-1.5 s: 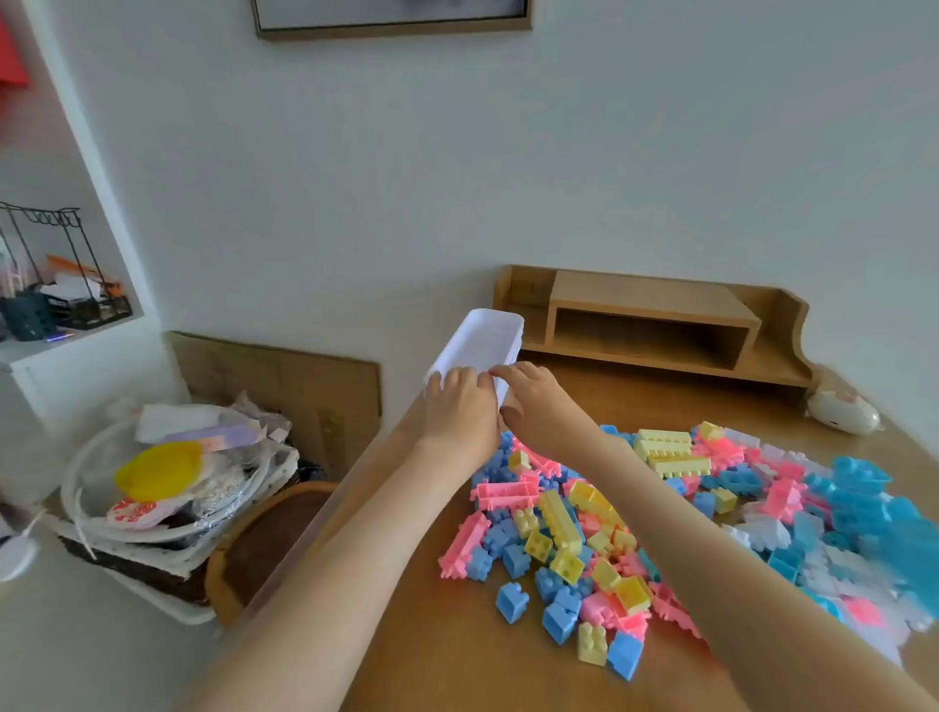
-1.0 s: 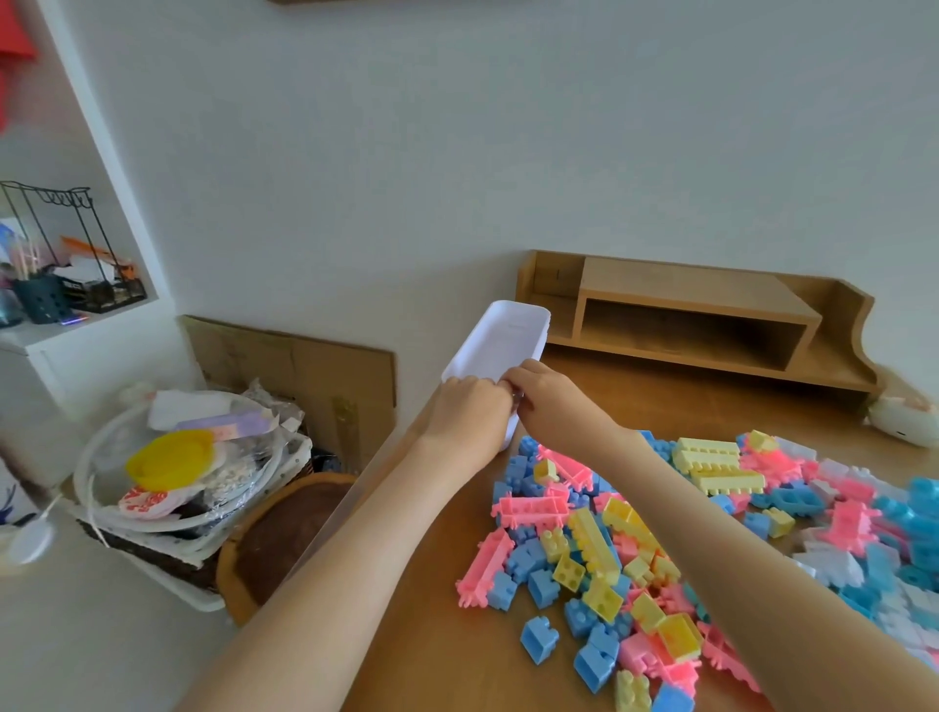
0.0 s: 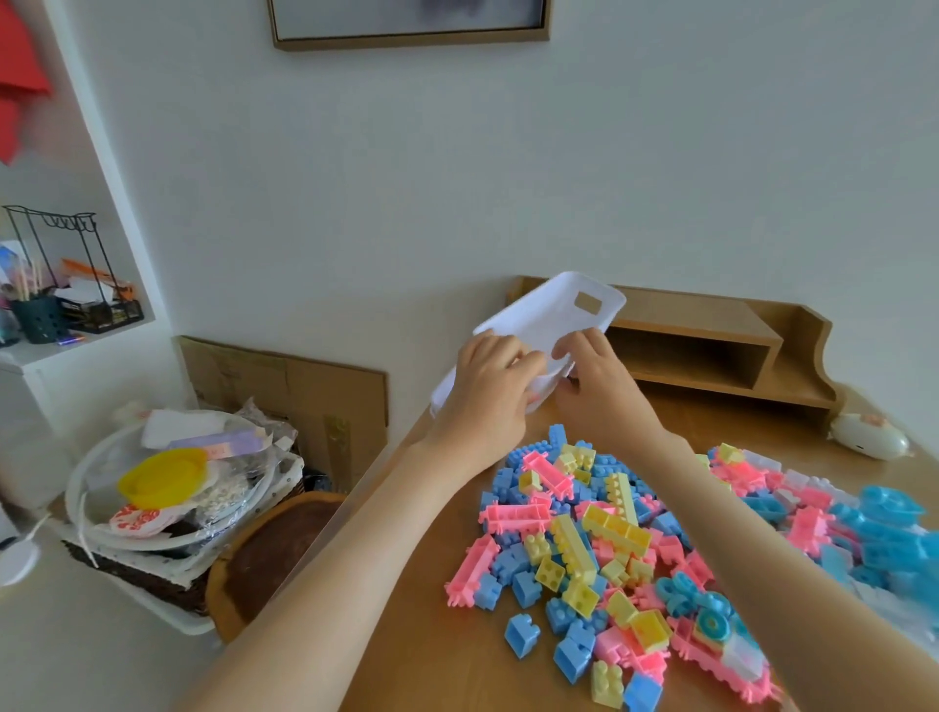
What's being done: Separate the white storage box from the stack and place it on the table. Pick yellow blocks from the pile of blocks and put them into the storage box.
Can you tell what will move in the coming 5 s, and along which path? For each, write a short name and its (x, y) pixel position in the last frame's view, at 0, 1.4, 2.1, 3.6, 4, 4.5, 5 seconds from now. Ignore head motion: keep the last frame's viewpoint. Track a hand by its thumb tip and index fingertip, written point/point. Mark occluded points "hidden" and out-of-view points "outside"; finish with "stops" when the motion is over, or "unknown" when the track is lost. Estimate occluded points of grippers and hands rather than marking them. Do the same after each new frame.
white storage box: (531, 335) (674, 419) stops
bunch of yellow blocks: (572, 551) (572, 551) hidden (579, 549) (594, 523) (624, 499) (631, 413)
small yellow block: hidden hidden hidden (637, 560) (646, 552) (666, 491) (684, 435)
left hand: (505, 393)/(525, 380) (604, 441)/(599, 425) (687, 557)/(673, 509) (592, 573)/(597, 570) (601, 537)/(596, 528) (620, 518)/(620, 520) (644, 422)/(649, 416)
right hand: (564, 373)/(554, 358) (635, 421)/(623, 414) (687, 535)/(667, 500) (641, 564)/(600, 529) (636, 553)/(619, 534) (643, 523)/(626, 457) (679, 439)/(673, 416)

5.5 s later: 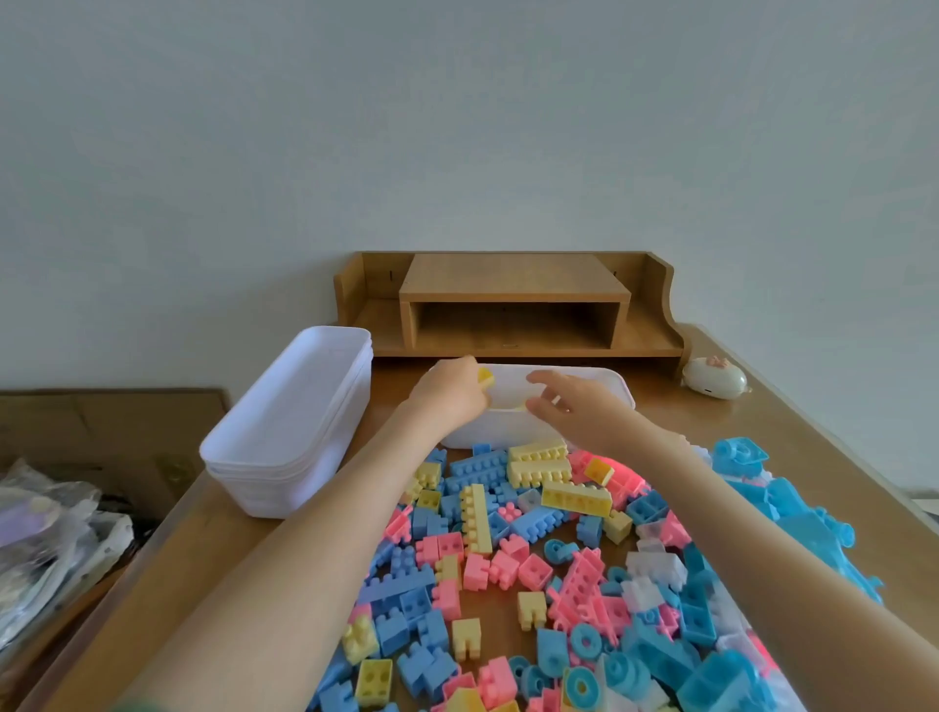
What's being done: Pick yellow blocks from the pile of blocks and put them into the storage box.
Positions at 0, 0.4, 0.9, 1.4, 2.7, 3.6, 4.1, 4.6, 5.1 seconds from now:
long yellow block: (475, 517) (475, 517) (477, 537) (465, 511) hidden hidden hidden hidden hidden
long yellow block: (577, 498) (577, 498) (577, 498) (577, 498) (577, 498) (577, 498) (577, 498) (573, 552) (549, 476)
small yellow block: hidden hidden hidden hidden hidden (512, 492) (509, 488) (530, 508) (507, 438)
small yellow block: hidden hidden hidden (625, 512) (625, 512) (627, 518) (628, 522) (592, 513) (571, 451)
left hand: (486, 386)/(477, 386) (507, 386)/(506, 371) (500, 503)/(460, 496) (483, 461)/(466, 480) (516, 448)/(539, 440) (523, 490)/(512, 480) (524, 488)/(511, 474) (550, 510)/(566, 485) (521, 435)/(519, 414)
right hand: (522, 399)/(520, 370) (524, 478)/(510, 434) (535, 467)/(542, 456) (531, 489)/(531, 470) (583, 457)/(572, 451) (607, 534)/(594, 506) (611, 535)/(595, 502) (568, 522)/(554, 511) (555, 466)/(540, 447)

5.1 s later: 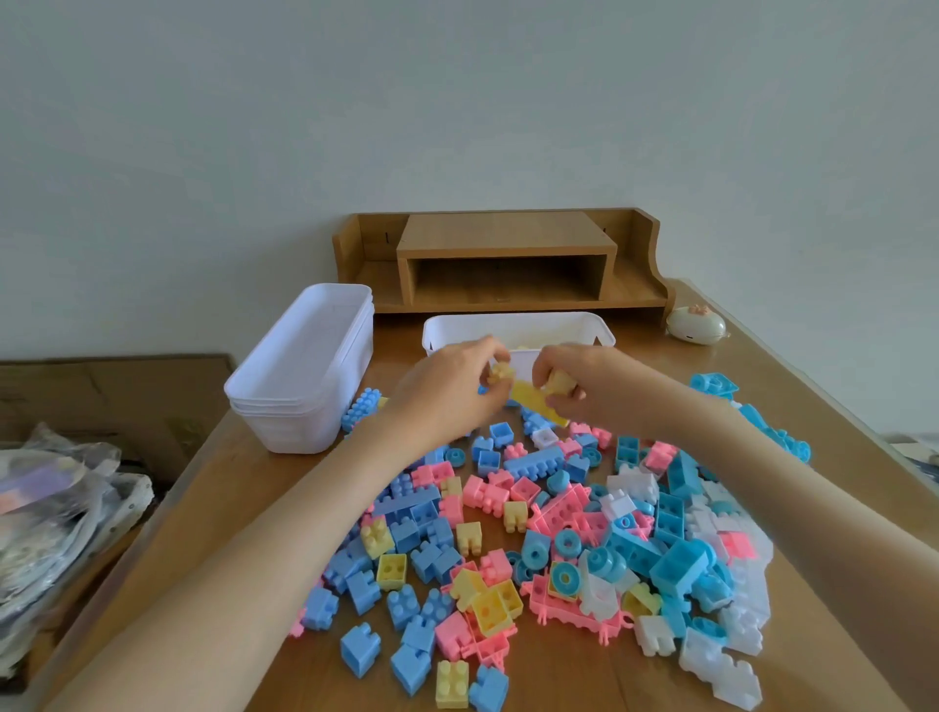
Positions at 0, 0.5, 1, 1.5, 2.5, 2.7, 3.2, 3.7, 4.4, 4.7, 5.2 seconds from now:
white storage box: (518, 341) (518, 341) (518, 341) (518, 341) (537, 338) (532, 370) (525, 436) (548, 333) (512, 354) stops
small yellow block: (397, 410) (397, 410) (397, 410) (404, 410) (418, 409) (416, 407) (410, 399) (406, 335) (481, 323) hidden hidden
left hand: (513, 369)/(511, 352) (468, 337)/(478, 309) (385, 379)/(430, 363) (414, 408)/(423, 399) (421, 412)/(434, 391) (415, 404)/(421, 396) (415, 389)/(436, 370) (404, 333)/(396, 291) (481, 327)/(492, 311) (483, 329)/(492, 334) (502, 404)/(506, 401)
right hand: (543, 396)/(530, 381) (519, 336)/(501, 315) (494, 351)/(495, 290) (540, 402)/(508, 387) (539, 363)/(534, 356) (551, 378)/(543, 372) (582, 417)/(568, 408) (579, 347)/(566, 332) (523, 354)/(519, 351) (535, 355)/(512, 354) (539, 391)/(520, 381)

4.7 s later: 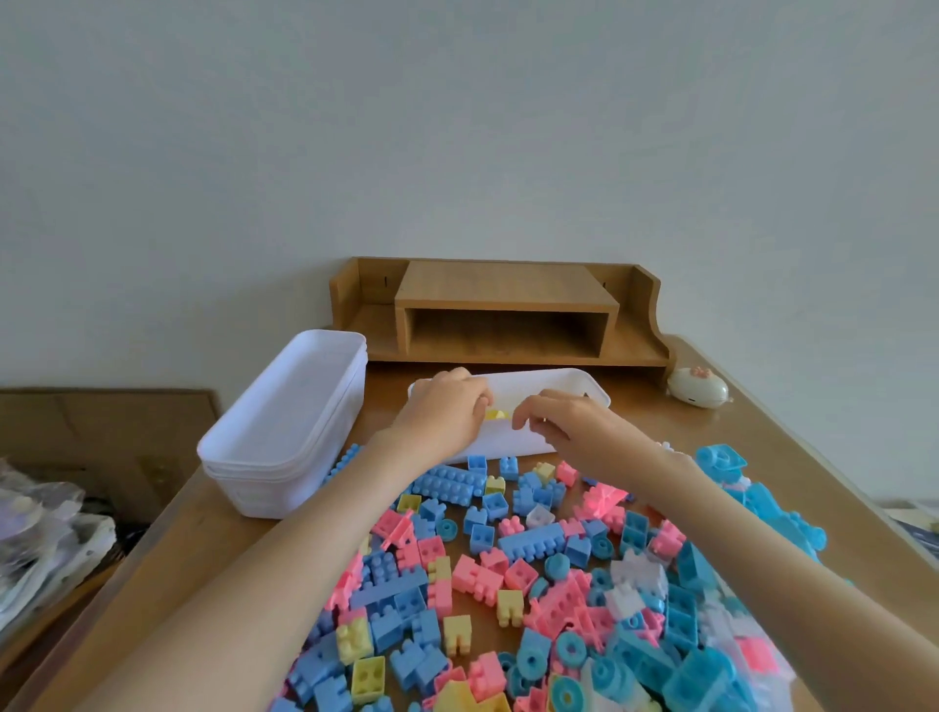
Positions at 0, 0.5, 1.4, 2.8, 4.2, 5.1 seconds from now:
small yellow block: (496, 484) (499, 484) (481, 406) hidden hidden hidden
cluster of yellow blocks: outside outside outside outside (487, 616) (481, 412)
small yellow block: outside outside outside outside (599, 637) hidden
left hand: (482, 388)/(491, 393) (499, 471)/(503, 466) (479, 400)/(483, 399) outside/(501, 692) (497, 612)/(507, 583) (489, 413)/(486, 387)
right hand: (535, 419)/(510, 416) (538, 458)/(519, 444) (528, 426)/(510, 413) outside/(588, 670) (553, 643)/(524, 642) (502, 409)/(505, 417)

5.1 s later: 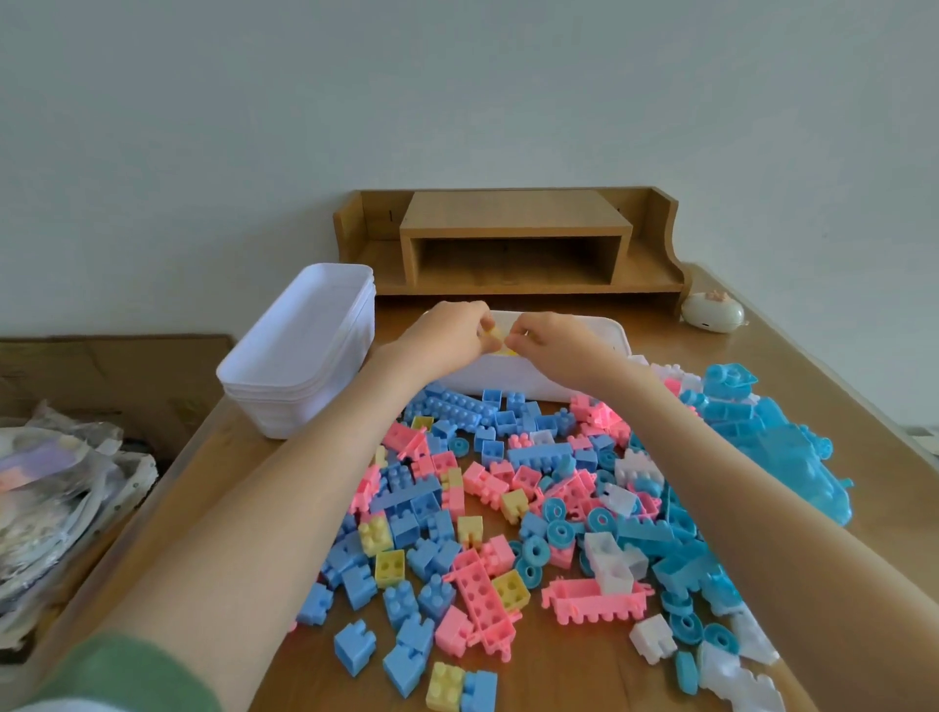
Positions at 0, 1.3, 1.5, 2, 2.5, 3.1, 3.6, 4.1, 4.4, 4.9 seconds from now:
joined yellow and blue blocks: (462, 689) (477, 658) (485, 654) (461, 569) (427, 454) (486, 310) (485, 328) (485, 345) stops
small yellow block: (514, 505) (514, 505) (514, 505) (515, 476) (488, 492) hidden hidden hidden hidden hidden
square yellow block: (509, 590) (509, 590) (509, 590) (509, 590) (509, 590) (509, 590) (509, 590) (509, 590) (512, 578) (500, 534)
left hand: (498, 338)/(494, 314) (498, 681)/(497, 595) (491, 667)/(482, 608) (485, 598)/(444, 544) (443, 453)/(407, 453) (504, 307)/(480, 299) (495, 336)/(477, 314) (380, 525)/(404, 506) (385, 576)/(393, 530) (412, 551)/(408, 523)
right hand: (511, 334)/(514, 342) (514, 511)/(482, 495) (497, 534)/(471, 504) (494, 514)/(467, 489) (467, 528)/(457, 535) (532, 335)/(521, 325) (509, 357)/(507, 328) (496, 573)/(472, 559) (495, 582)/(455, 547) (464, 459)/(466, 462)

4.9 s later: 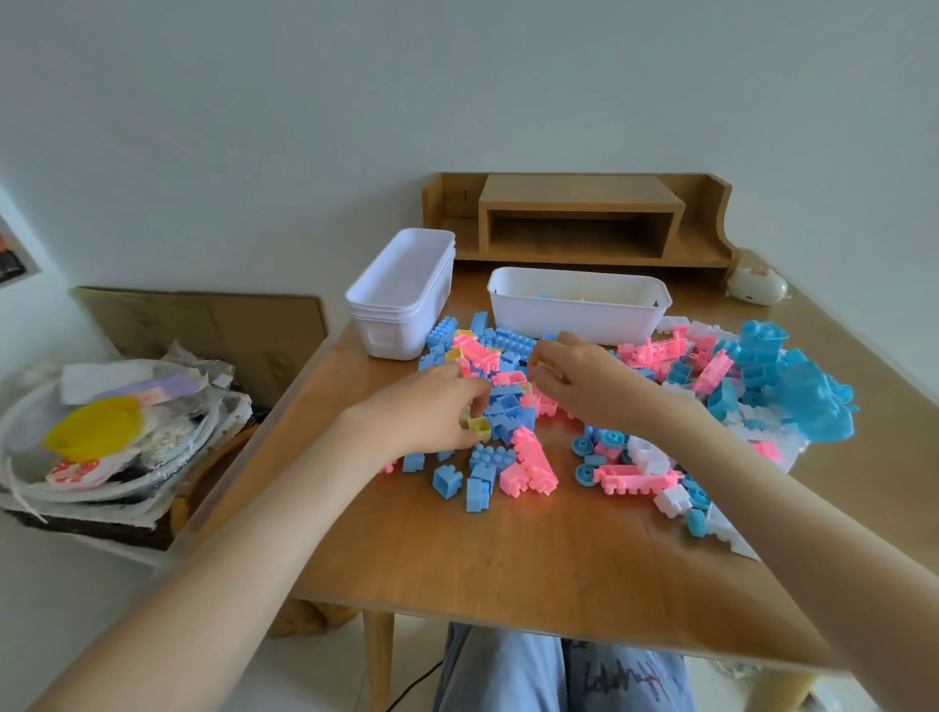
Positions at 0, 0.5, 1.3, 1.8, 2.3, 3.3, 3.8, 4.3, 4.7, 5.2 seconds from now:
square yellow block: (558, 421) (551, 392) hidden hidden hidden hidden hidden hidden hidden hidden
bunch of small yellow blocks: (477, 426) (478, 418) (485, 390) (528, 349) (525, 347) (544, 314) hidden hidden hidden hidden
small yellow block: (521, 390) (521, 390) (521, 390) (521, 390) (521, 390) (567, 339) hidden hidden hidden hidden
left hand: (489, 429)/(486, 410) (488, 418)/(495, 386) (489, 397)/(496, 377) (536, 358)/(536, 337) (528, 355)/(532, 339) (559, 325)/(564, 312) (561, 293)/(554, 267) (502, 306)/(519, 281) (451, 343)/(472, 348) (431, 339)/(437, 350)
right hand: (533, 363)/(532, 372) (530, 408)/(538, 392) (538, 385)/(519, 380) (544, 382)/(526, 380) (550, 388)/(521, 387) (569, 332)/(555, 326) (574, 308)/(574, 301) (583, 317)/(567, 288) (505, 348)/(480, 342) (499, 363)/(497, 362)

